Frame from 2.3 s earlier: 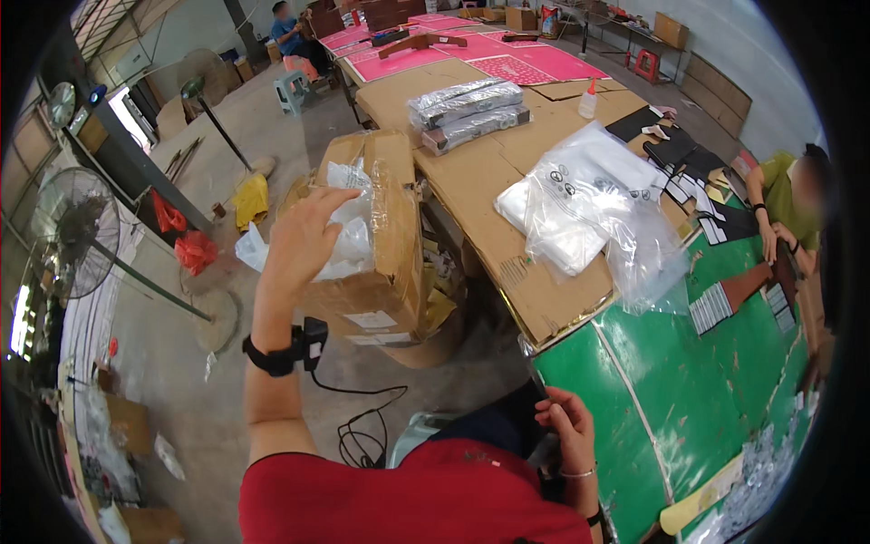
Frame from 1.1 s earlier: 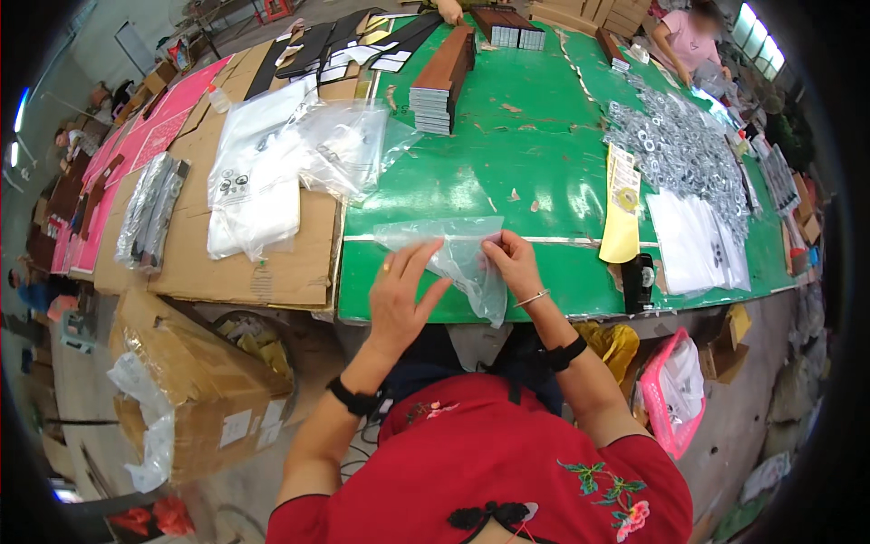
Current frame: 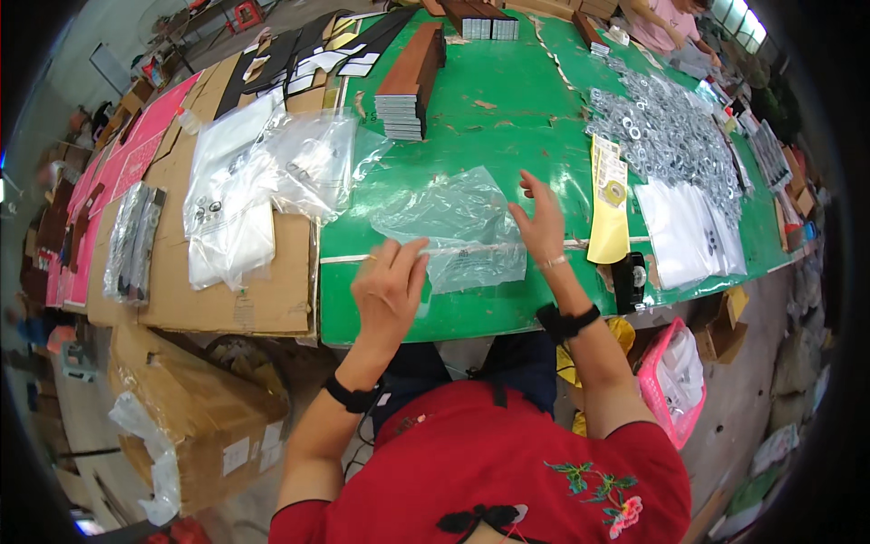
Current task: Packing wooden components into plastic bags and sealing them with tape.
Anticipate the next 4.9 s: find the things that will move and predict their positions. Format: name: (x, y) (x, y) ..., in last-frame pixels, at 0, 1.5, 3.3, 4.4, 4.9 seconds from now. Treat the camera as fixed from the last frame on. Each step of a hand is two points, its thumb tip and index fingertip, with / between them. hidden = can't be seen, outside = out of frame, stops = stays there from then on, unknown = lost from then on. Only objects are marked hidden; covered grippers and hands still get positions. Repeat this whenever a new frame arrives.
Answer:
brown wooden leg pieces: hidden hidden (537, 261) (441, 262) (441, 262)
brown wooden leg pieces: hidden hidden (530, 250) (445, 253) (445, 253)
left hand: (432, 265)/(428, 249) (465, 318)/(462, 273) (449, 327)/(451, 287) (407, 315)/(405, 311) (498, 390)/(515, 384)
right hand: (506, 208)/(518, 176) (403, 91)/(443, 51) (574, 331)/(555, 271) (499, 330)/(503, 299) (510, 399)/(513, 382)

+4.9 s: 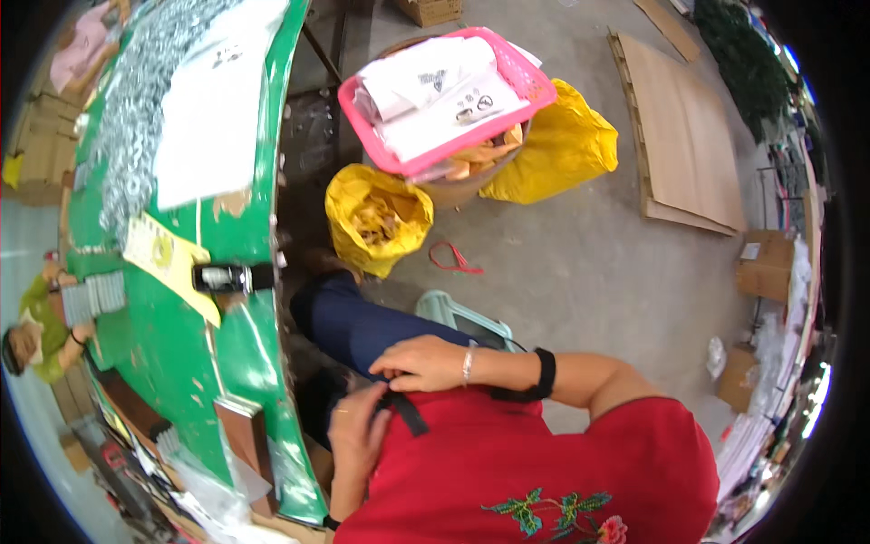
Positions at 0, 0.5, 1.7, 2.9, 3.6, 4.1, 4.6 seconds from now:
left hand: (379, 414)/(376, 394) (348, 438)/(347, 420) (307, 369)/(310, 347) (313, 355)/(314, 342) (320, 352)/(318, 341) (314, 360)/(306, 347) (330, 345)/(324, 334)
right hand: (398, 391)/(382, 378) (390, 387)/(371, 381) (356, 420)/(327, 401) (353, 338)/(343, 341) (356, 355)/(343, 349) (312, 444)/(281, 437) (347, 506)/(332, 505)

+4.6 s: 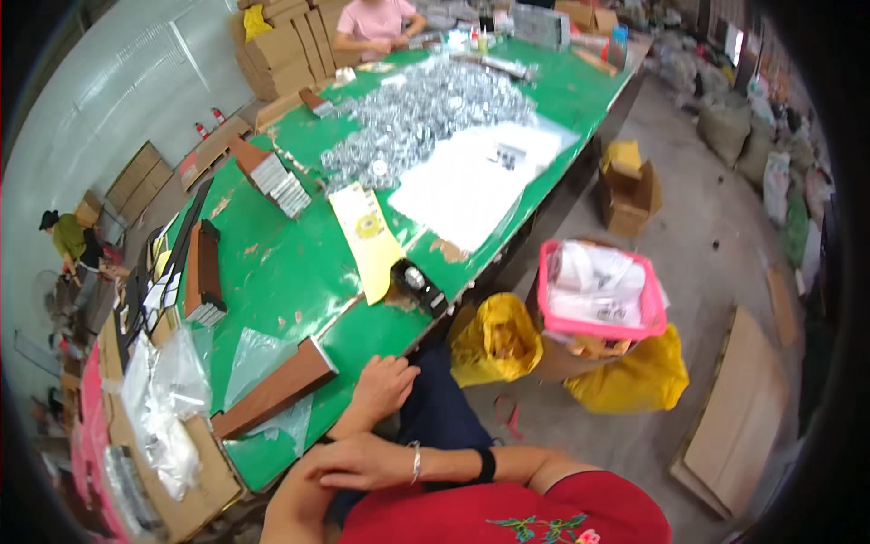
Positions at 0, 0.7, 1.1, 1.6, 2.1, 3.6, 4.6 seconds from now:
small clear plastic bag: (268, 378) (268, 378) (268, 378) (268, 378) (270, 398) (267, 378) (267, 378)
brown wooden leg pieces: (276, 394) (276, 394) (276, 394) (276, 394) (276, 394) (292, 406) (267, 384)
brown wooden leg pieces: (272, 388) (272, 388) (276, 394) (267, 398) (255, 358) (243, 331) (287, 383)
left hand: (412, 381)/(416, 371) (295, 451)/(284, 439) (302, 447)/(286, 430) (318, 432)/(311, 423) (293, 388)/(285, 377) (299, 433)/(275, 394) (277, 405)/(273, 373)
right hand: (326, 481)/(311, 471) (313, 343)/(298, 313) (330, 397)/(279, 365) (310, 392)/(270, 367) (330, 385)/(300, 339) (291, 362)/(285, 317) (304, 377)/(309, 372)

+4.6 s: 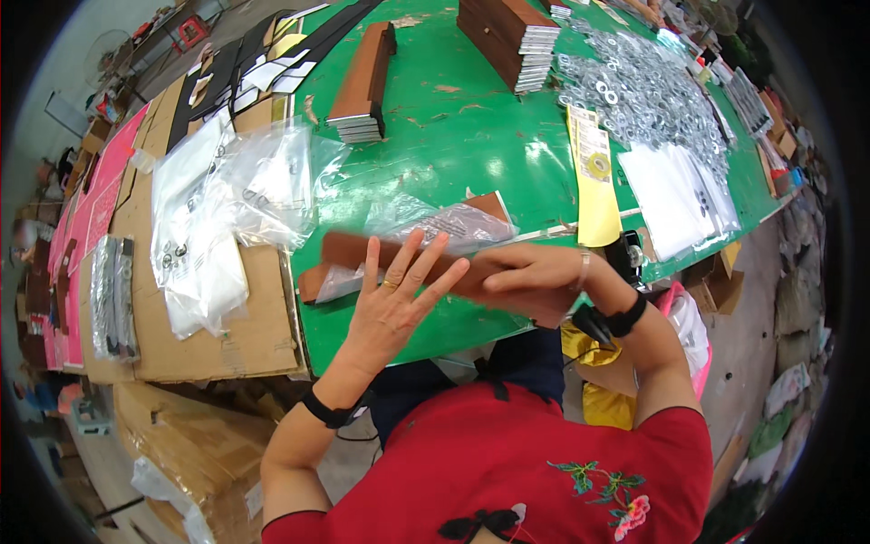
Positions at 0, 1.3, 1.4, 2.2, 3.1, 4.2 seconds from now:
brown wooden leg pieces: (442, 269) (394, 243) stops
white label sticker: hidden (591, 177) (591, 177) (585, 186) (573, 168) (417, 240)
left hand: (421, 290)/(455, 258) (570, 211)/(572, 187) (580, 206)/(582, 186) (584, 200)/(586, 181) (565, 160)/(564, 163) (402, 236)/(381, 202)
right hand: (490, 282)/(473, 269) (597, 187)/(601, 193) (595, 186)/(599, 192) (589, 199)/(591, 200) (594, 199)/(590, 192) (425, 228)/(434, 231)

